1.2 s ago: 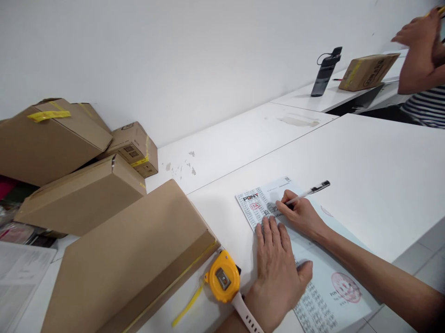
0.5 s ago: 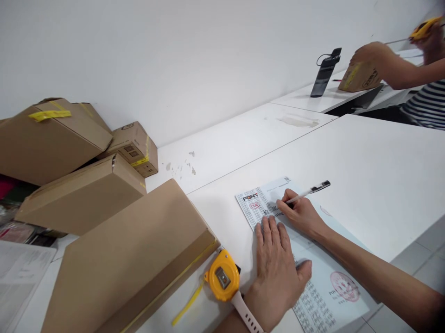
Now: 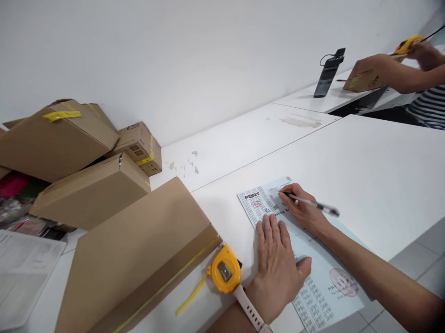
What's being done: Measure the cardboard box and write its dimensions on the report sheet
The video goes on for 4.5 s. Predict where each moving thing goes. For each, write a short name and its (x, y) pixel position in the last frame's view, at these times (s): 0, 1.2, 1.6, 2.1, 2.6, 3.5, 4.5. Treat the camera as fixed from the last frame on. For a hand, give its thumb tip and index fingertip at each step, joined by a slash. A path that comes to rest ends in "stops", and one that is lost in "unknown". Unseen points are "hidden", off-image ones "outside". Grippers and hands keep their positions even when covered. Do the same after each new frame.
black and white pen: (311, 203) (265, 266) (265, 266) (265, 266) hidden hidden hidden
yellow tape measure: (225, 270) (191, 322) (46, 307) (36, 305) (59, 291) (205, 292) outside
right hand: (281, 195)/(283, 198) outside (173, 195)/(199, 203) (169, 201)/(192, 204) (176, 196)/(196, 205) (121, 206)/(147, 199) (200, 199)/(196, 194)

